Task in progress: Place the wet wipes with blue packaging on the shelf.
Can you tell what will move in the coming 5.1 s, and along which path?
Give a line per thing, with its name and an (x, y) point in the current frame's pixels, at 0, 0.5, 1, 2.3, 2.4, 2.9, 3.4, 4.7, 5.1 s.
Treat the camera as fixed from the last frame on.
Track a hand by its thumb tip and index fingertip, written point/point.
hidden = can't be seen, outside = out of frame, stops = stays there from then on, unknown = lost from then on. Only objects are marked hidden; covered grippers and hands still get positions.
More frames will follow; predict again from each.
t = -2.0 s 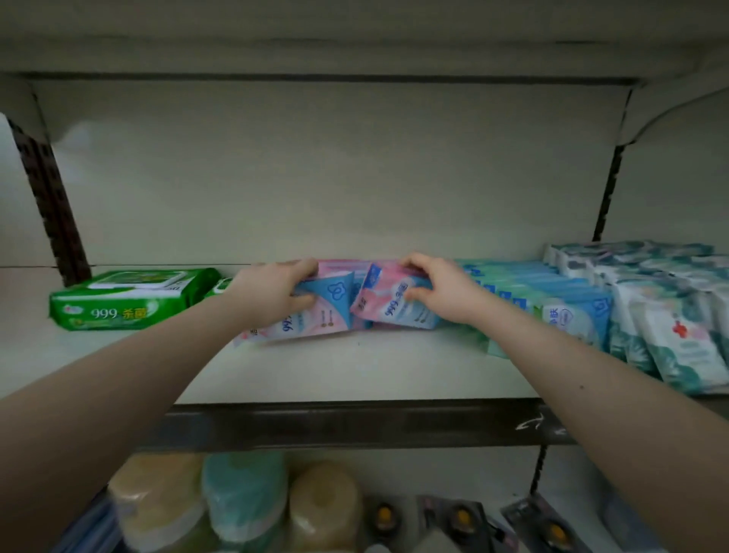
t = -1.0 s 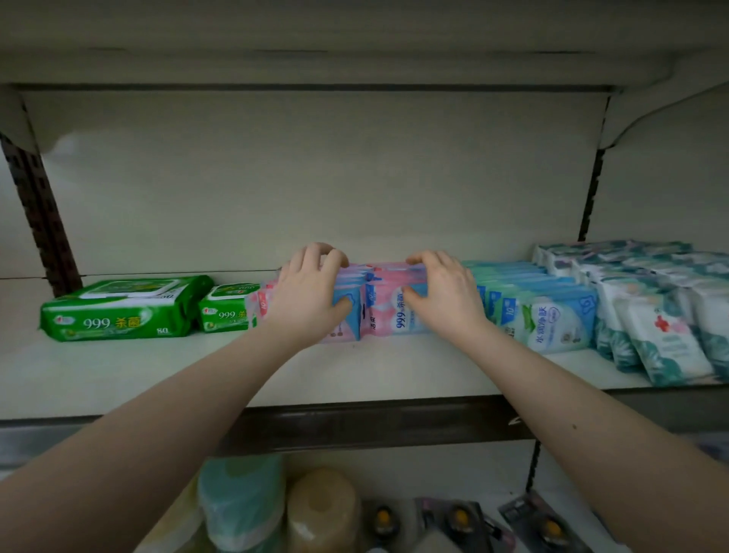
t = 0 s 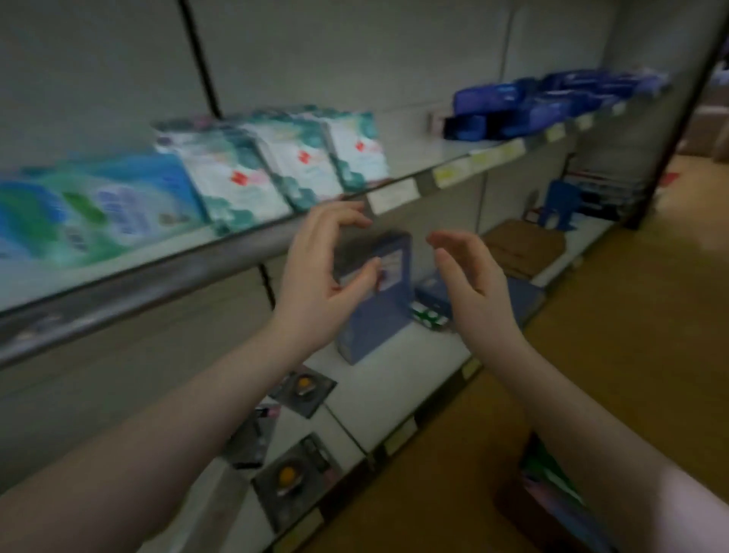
pink and blue wet wipes pack: hidden hidden hidden (522, 467) (524, 465) (519, 434) (449, 349) outside outside
pink and blue wet wipes pack: hidden hidden hidden hidden (574, 495) (582, 473) (511, 372) outside outside
left hand: (377, 253)/(367, 227) (572, 428)/(564, 412) (564, 502)/(562, 498) (549, 415)/(546, 434) (551, 414)/(547, 432) (555, 384)/(545, 412) (476, 278)/(454, 315) outside outside
right hand: (438, 248)/(429, 231) (590, 385)/(587, 380) (602, 486)/(597, 480) (595, 489)/(587, 480) (595, 468)/(592, 467) (570, 425)/(579, 428) (488, 325)/(494, 316) outside outside

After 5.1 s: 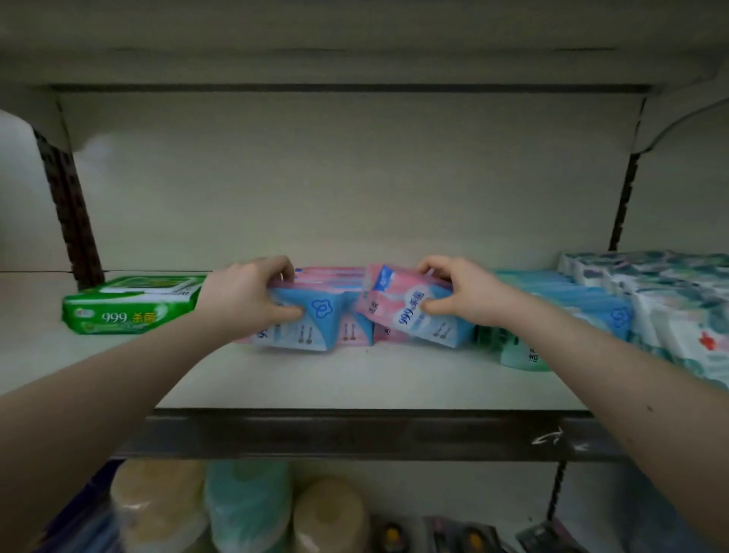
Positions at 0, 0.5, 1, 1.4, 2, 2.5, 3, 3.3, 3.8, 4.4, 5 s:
pink and blue wet wipes pack: (285, 319) (312, 328) (329, 328) (315, 318) stops
pink and blue wet wipes pack: (416, 306) (424, 321) (428, 322) stops
left hand: (302, 306)/(290, 283) (328, 314)/(309, 298) (340, 309)/(336, 280) (380, 309)/(379, 266) outside outside unknown
right hand: (419, 306)/(410, 283) (425, 304)/(413, 278) (433, 305)/(426, 282) (427, 291)/(434, 256) outside outside unknown

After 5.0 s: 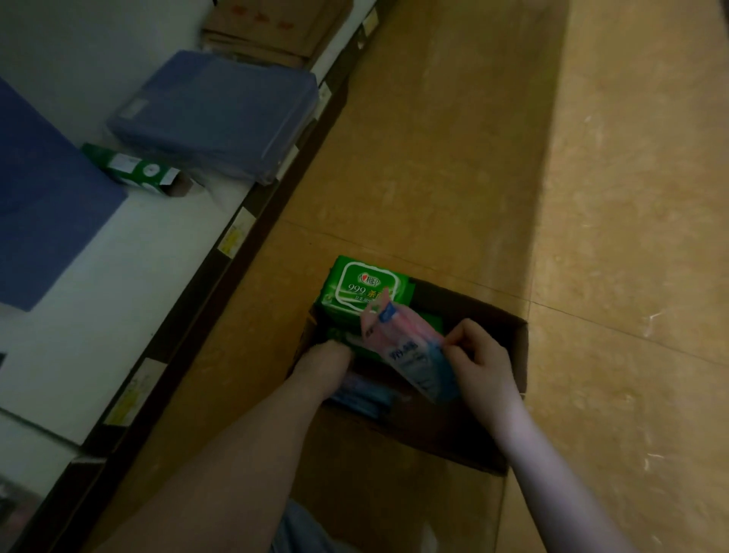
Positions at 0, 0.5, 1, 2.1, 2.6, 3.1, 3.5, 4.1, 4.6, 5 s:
pink and blue wet wipes pack: (359, 389) (332, 365) (22, 455) hidden hidden hidden hidden hidden hidden hidden
pink and blue wet wipes pack: (410, 348) (393, 293) (131, 273) hidden hidden hidden hidden hidden hidden hidden
left hand: (342, 362)/(344, 368) (333, 310)/(324, 318) (53, 289)/(54, 295) unknown
right hand: (446, 339)/(443, 347) (436, 286)/(433, 304) (50, 215)/(101, 316) unknown

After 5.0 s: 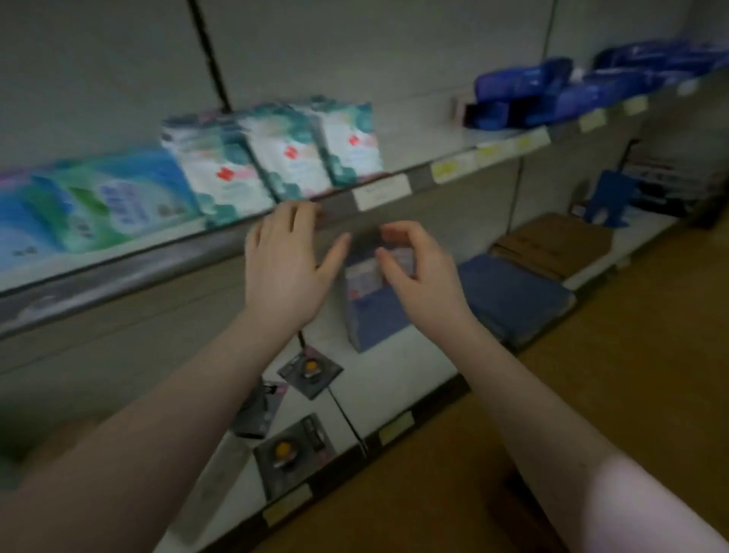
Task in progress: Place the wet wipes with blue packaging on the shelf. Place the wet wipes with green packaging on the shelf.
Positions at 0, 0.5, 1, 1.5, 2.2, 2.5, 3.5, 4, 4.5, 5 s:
pink and blue wet wipes pack: hidden (578, 531) (552, 544) (579, 526) (555, 440) (481, 392) outside outside (3, 241) outside
left hand: (345, 233)/(322, 217) (592, 423)/(592, 399) (534, 508)/(541, 518) (569, 511)/(572, 515) (582, 415)/(560, 398) (493, 395)/(485, 359) outside outside outside (70, 201)/(47, 156)
right hand: (378, 245)/(381, 223) (605, 416)/(596, 406) outside/(568, 545) (590, 552)/(590, 523) (569, 429)/(575, 419) (492, 377)/(499, 368) outside/(7, 177) outside outside/(9, 216) (40, 212)/(52, 167)

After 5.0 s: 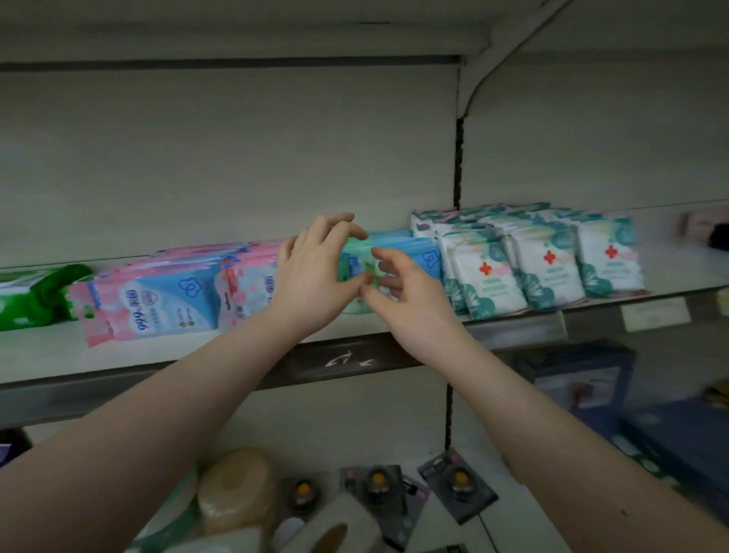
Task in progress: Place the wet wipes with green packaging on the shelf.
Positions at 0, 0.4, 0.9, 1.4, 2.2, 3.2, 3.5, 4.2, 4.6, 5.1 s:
small green wet wipes pack: outside outside outside outside outside outside outside outside outside (483, 319)
small green wet wipes pack: hidden hidden hidden hidden outside outside outside outside (685, 512) (465, 438)
left hand: (369, 273)/(363, 236) (567, 292)/(551, 254) outside outside outside outside outside outside outside/(655, 355) (442, 322)/(351, 224)
right hand: (359, 281)/(368, 245) (568, 314)/(571, 267) outside outside outside outside outside outside (726, 518)/(706, 437) outside/(472, 350)

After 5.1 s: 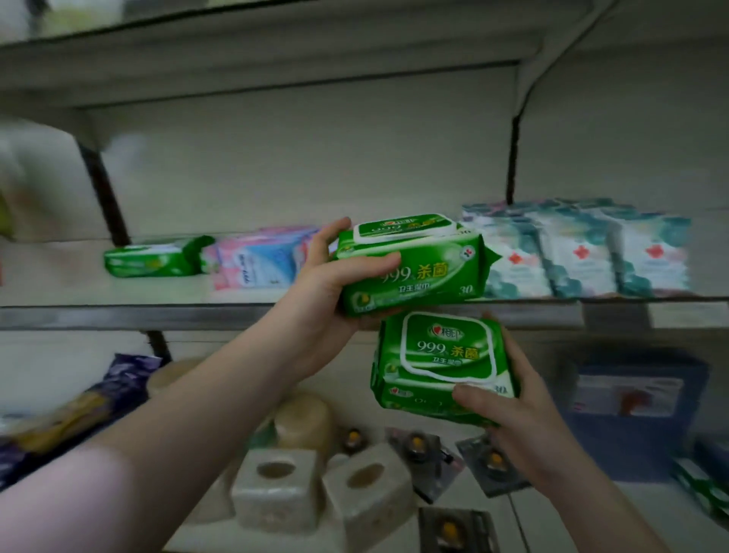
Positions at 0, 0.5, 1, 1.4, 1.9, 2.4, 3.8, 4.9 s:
small green wet wipes pack: (412, 265) (129, 203) (139, 214) (201, 212) (197, 219) (146, 204) (146, 204) hidden
small green wet wipes pack: (442, 366) (197, 266) (228, 231) (233, 189) (233, 182) (220, 196) (183, 199) hidden
left hand: (407, 272)/(373, 213) (139, 200)/(126, 175) (153, 214)/(129, 201) (216, 216)/(205, 202) (206, 224)/(199, 211) (206, 203)/(206, 196) (225, 182)/(211, 168) outside
right hand: (467, 424)/(468, 313) (164, 301)/(221, 229) (204, 240)/(240, 208) (215, 199)/(256, 173) (230, 188)/(248, 163) (214, 195)/(229, 184) (257, 177)/(245, 175) outside

